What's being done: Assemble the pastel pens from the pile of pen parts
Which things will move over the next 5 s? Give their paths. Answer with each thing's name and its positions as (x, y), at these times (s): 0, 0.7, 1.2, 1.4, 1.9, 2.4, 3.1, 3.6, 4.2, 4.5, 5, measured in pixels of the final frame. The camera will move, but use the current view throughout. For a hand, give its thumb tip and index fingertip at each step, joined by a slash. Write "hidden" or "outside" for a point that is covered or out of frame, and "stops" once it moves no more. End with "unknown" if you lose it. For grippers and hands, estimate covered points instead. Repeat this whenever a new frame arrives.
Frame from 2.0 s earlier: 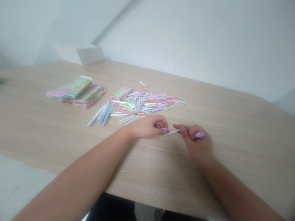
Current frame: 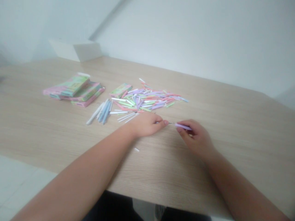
purple pen barrel: (183, 127) (170, 130) (167, 113) (159, 106) (147, 90) (145, 93) (164, 128) (168, 130) (171, 128) (170, 129) (170, 131)
left hand: (169, 122)/(157, 130) (174, 131)/(166, 133) (166, 113)/(160, 122) (161, 105)/(156, 115) (145, 89)/(145, 102) (146, 91)/(147, 104) (165, 113)/(165, 128) (167, 113)/(166, 127) (168, 121)/(167, 128) (170, 118)/(169, 127) (172, 119)/(170, 129)
right hand: (178, 128)/(177, 125) (169, 135)/(169, 125) (171, 138)/(173, 124) (138, 170)/(140, 137) (134, 131)/(128, 125) (140, 110)/(136, 106) (165, 129)/(169, 136) (165, 131)/(164, 132) (168, 130)/(167, 128) (170, 132)/(167, 129) (169, 135)/(167, 131)

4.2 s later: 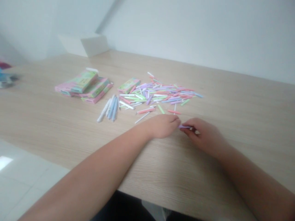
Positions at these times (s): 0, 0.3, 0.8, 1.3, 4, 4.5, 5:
purple pen barrel: (185, 127) (185, 129) (184, 131) (183, 131) (184, 117) stops
left hand: (183, 120)/(180, 126) (186, 116)/(183, 126) (189, 118)/(184, 129) (189, 117)/(184, 130) (180, 121)/(180, 117) (179, 120)/(182, 116) (179, 120)/(179, 119)
right hand: (182, 129)/(180, 127) (184, 132)/(180, 128) (183, 135)/(180, 130) (183, 131)/(183, 133) (190, 82)/(190, 82) (175, 85)/(172, 84) (172, 90)/(169, 89)

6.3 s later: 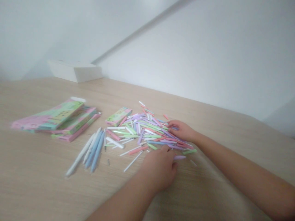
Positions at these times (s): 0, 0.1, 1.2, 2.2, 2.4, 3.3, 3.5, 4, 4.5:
purple pen barrel: (179, 158) (180, 158) (177, 161) (178, 158) (177, 157) (176, 157) (175, 155) (175, 157) (173, 158)
green pen barrel: (189, 152) (189, 152) (189, 152) (189, 152) (189, 152) (189, 152) (189, 152) (189, 152) (191, 165)
left hand: (177, 163)/(176, 159) (177, 163)/(175, 159) (172, 164)/(176, 157) (172, 159)/(174, 156) (173, 159)/(173, 157) (174, 160)/(171, 155) (173, 160)/(172, 155) (171, 160)/(171, 157) (173, 161)/(170, 157)

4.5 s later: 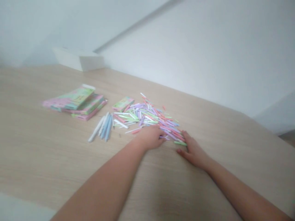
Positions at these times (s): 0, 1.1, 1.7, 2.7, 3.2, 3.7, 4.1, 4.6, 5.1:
pastel pen box: (124, 104) (124, 104) (122, 106) (67, 93) (75, 88) (55, 92) stops
green pen barrel: (180, 144) (172, 139) stops
left hand: (166, 139)/(164, 137) (161, 133)/(159, 133) (162, 136)/(160, 134) unknown
right hand: (178, 150)/(182, 131) (171, 113)/(171, 108) (131, 105)/(119, 101) (77, 94)/(66, 89) (96, 84)/(87, 78) (141, 96)/(142, 94) (137, 102)/(135, 100) (144, 110)/(142, 109) (162, 108)/(159, 109)

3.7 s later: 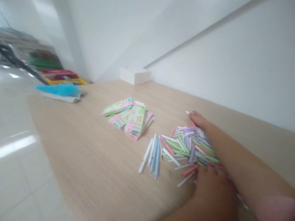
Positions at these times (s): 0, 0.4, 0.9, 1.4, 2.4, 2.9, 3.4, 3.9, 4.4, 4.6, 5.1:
pile of pastel pen parts: (193, 147) (197, 147) (200, 153) (205, 156) (213, 161) (207, 158) (210, 159) (214, 165) (219, 168) (216, 168) (216, 168)
left hand: (237, 199)/(227, 184) (234, 193)/(227, 188) (231, 192)/(226, 186) (235, 194)/(224, 184) (230, 190)/(221, 186) (230, 190)/(222, 185) (231, 191)/(223, 184) (240, 206)/(232, 198) (250, 217)/(254, 210) outside outside
right hand: (187, 115)/(188, 112) (183, 122)/(179, 119) (194, 136)/(190, 134) (231, 147)/(222, 144) unknown

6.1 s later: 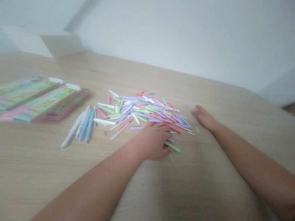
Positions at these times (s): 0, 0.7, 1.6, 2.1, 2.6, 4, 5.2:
green pen barrel: (172, 147) (172, 147) (172, 147) (172, 147) (164, 142) stops
left hand: (173, 150)/(174, 138) (161, 134)/(162, 134) (155, 130)/(159, 128) (155, 126)/(156, 128) (154, 126)/(157, 125) (162, 132)/(163, 134) (170, 136)/(171, 135)

